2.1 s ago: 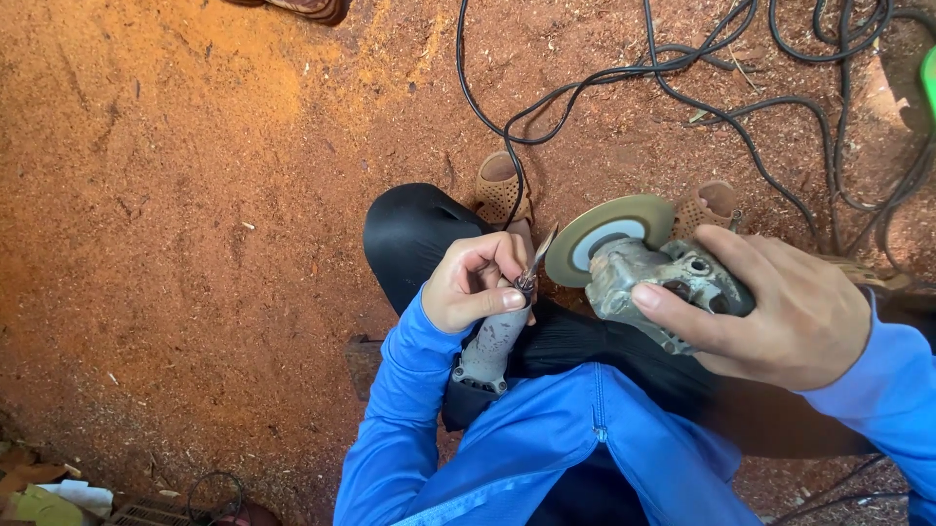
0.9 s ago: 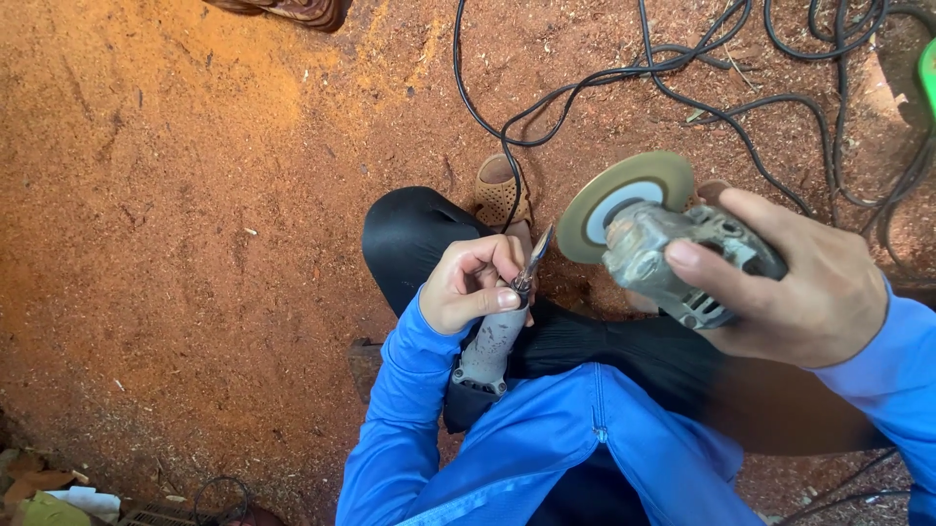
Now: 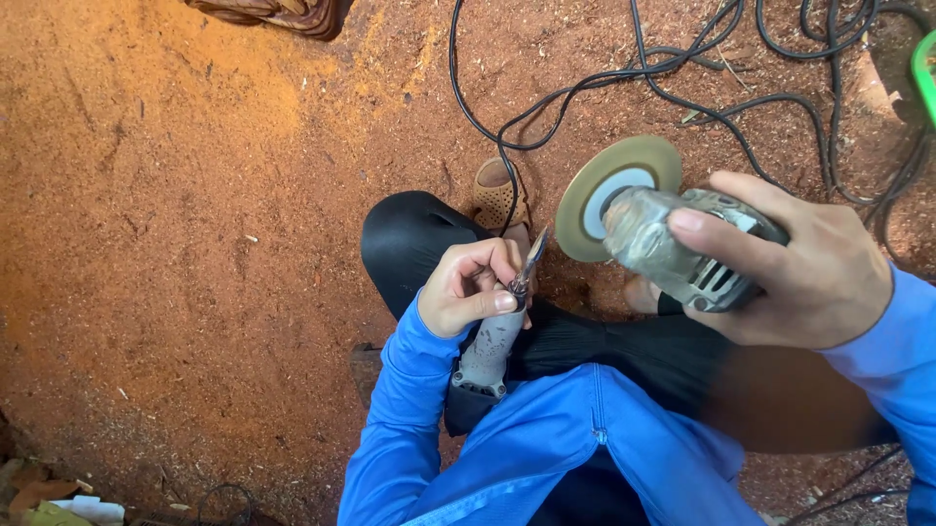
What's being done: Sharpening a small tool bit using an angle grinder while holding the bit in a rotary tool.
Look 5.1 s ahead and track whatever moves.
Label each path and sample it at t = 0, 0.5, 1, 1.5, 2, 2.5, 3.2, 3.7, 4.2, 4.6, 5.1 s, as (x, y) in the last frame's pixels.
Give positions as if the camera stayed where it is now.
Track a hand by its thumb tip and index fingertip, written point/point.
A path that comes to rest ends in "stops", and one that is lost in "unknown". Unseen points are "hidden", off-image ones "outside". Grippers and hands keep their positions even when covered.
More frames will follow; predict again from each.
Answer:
grey rotary tool with pointed bit: (487, 354) (487, 354) (486, 351) (486, 349) (487, 351) (490, 349) (493, 352) (482, 373) (339, 177) (517, 228) (536, 255)
angle grinder with round disc: (680, 243) (701, 227) (693, 244) (642, 276) (687, 232) (661, 252) (680, 241) (813, 318) outside (871, 247) (686, 319)
left hand: (512, 303)/(506, 292) (515, 304)/(509, 289) (510, 293)/(511, 279) (514, 294)/(508, 281) (514, 299)/(507, 283) (515, 297)/(510, 285) (520, 300)/(516, 287) (510, 294)/(528, 303) (233, 65)/(267, 37) (491, 125)/(509, 126) (521, 133)/(548, 133)
right hand: (698, 296)/(678, 228) (720, 282)/(710, 199) (712, 281)/(690, 234) (688, 315)/(628, 284) (706, 286)/(682, 215) (679, 299)/(652, 250) (709, 297)/(681, 221) unknown

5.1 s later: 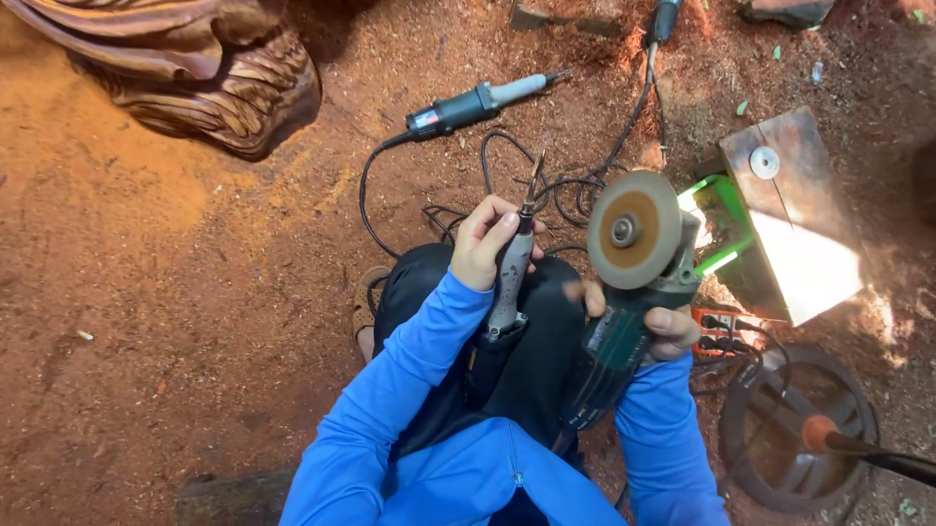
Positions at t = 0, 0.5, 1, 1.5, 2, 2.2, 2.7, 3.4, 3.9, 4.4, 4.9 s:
grey rotary tool with pointed bit: (506, 304) (524, 326) (529, 319) stops
angle grinder with round disc: (630, 304) (625, 303) (630, 287) (633, 287) (634, 286) (628, 287) (632, 280) (630, 282) (630, 282) (632, 276) (635, 270)
left hand: (510, 216)/(520, 223) (538, 241)/(550, 247) (544, 229)/(550, 233) (549, 231)/(554, 235) (554, 229)/(559, 235) stops
right hand: (662, 321)/(618, 254) (648, 322)/(633, 223) (649, 307)/(634, 206) (648, 306)/(635, 200) (649, 304)/(637, 197) (662, 308)/(616, 209) (656, 302)/(628, 204) (655, 307)/(641, 199) (658, 305)/(637, 200) (668, 297)/(629, 185) (669, 296)/(621, 178)

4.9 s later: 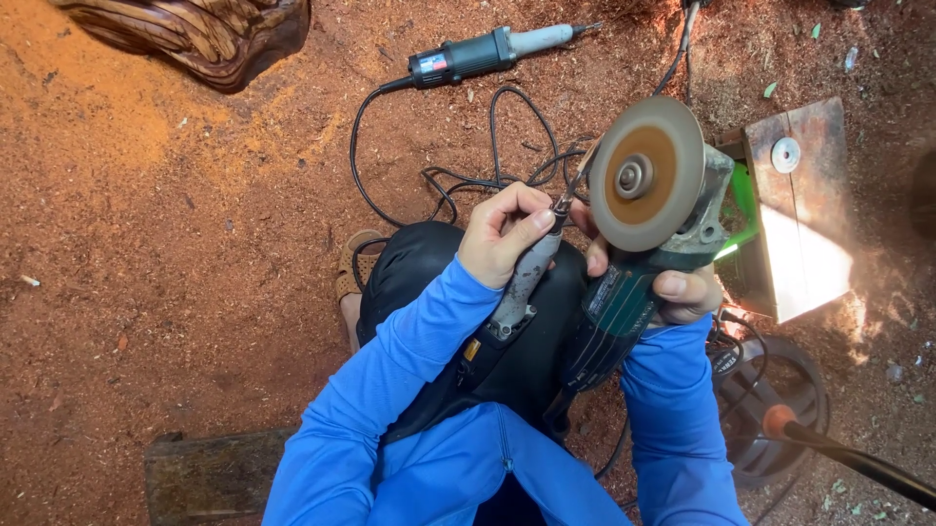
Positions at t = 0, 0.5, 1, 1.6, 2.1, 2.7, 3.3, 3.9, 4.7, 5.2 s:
angle grinder with round disc: (641, 263) (642, 260) (631, 270) (632, 284) (624, 280) (623, 279) (622, 278) (627, 274) (629, 271) (621, 278)
right hand: (673, 292)/(636, 166) (677, 286)/(633, 167) (654, 296)/(638, 175) (671, 315)/(624, 193) (660, 304)/(625, 190) (662, 306)/(627, 192) (659, 305)/(630, 189) (651, 304)/(636, 187) (655, 301)/(632, 180) (651, 303)/(624, 191)

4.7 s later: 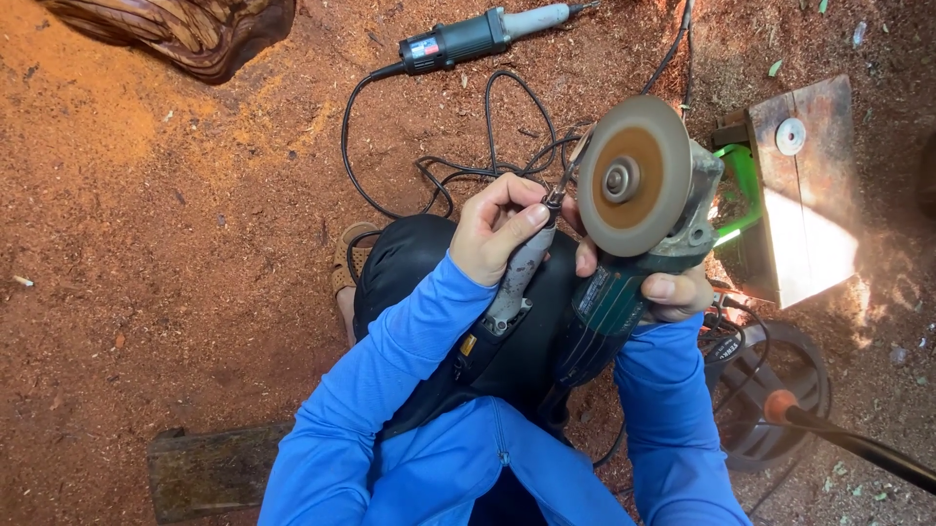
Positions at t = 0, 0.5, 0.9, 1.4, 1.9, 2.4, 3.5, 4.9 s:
right hand: (653, 295)/(628, 169) (649, 298)/(621, 181) (650, 292)/(633, 164) (652, 288)/(640, 159) (659, 283)/(647, 151) (648, 289)/(638, 162) (636, 301)/(632, 185) (640, 294)/(628, 179)

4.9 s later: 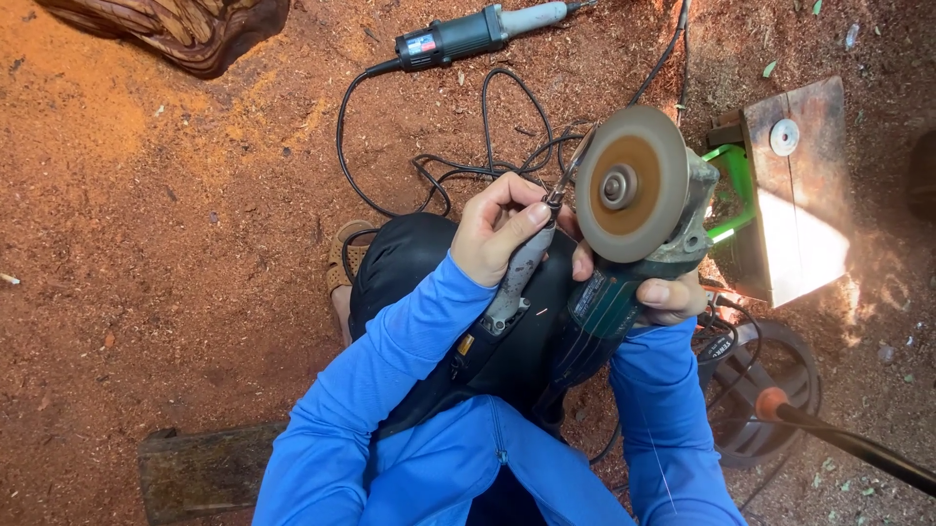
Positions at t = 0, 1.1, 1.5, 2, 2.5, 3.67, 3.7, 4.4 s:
angle grinder with round disc: (623, 270) (634, 263) (640, 257) (636, 259) (623, 271) (667, 263) (680, 265) (688, 220)
left hand: (545, 208)/(545, 206) (543, 214)/(543, 212) (545, 213)/(544, 211) (544, 213)/(544, 211) (543, 212)/(544, 208) (542, 221)/(541, 216) (543, 223)/(541, 217) (544, 241)/(532, 224)
right hand: (645, 293)/(635, 177) (664, 292)/(629, 165) (666, 284)/(654, 151) (665, 287)/(642, 157) (645, 295)/(640, 172) (710, 291)/(680, 165) (719, 293)/(703, 169) (633, 251)/(753, 198)

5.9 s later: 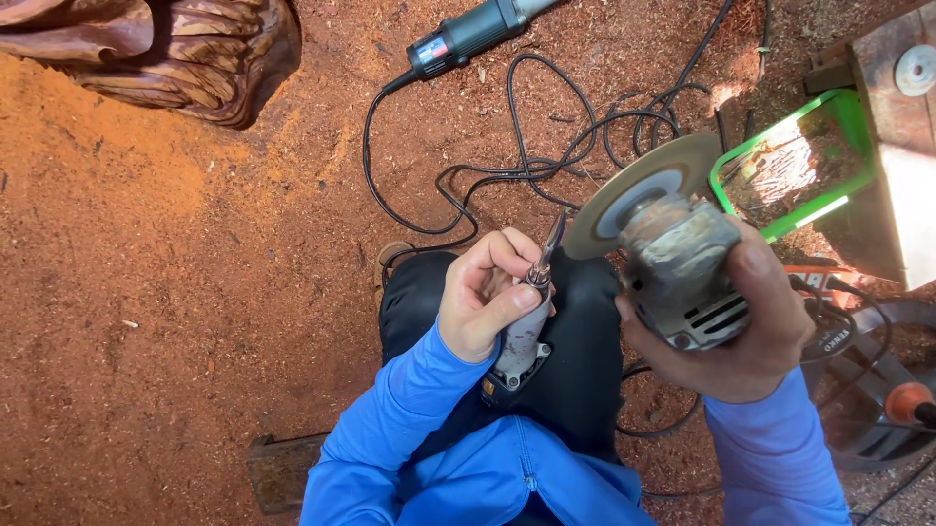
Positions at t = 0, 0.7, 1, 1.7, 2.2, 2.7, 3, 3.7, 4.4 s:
angle grinder with round disc: (676, 263) (704, 250) (677, 267) (704, 239) (684, 284) (676, 276) (674, 274) (676, 266) (681, 257)
right hand: (634, 302)/(739, 252) (654, 303)/(766, 233) (659, 314)/(745, 249) (673, 311)/(766, 212) (663, 320)/(741, 274) (660, 320)/(731, 270) (656, 317)/(728, 267) (660, 317)/(735, 246) (665, 310)/(735, 236)

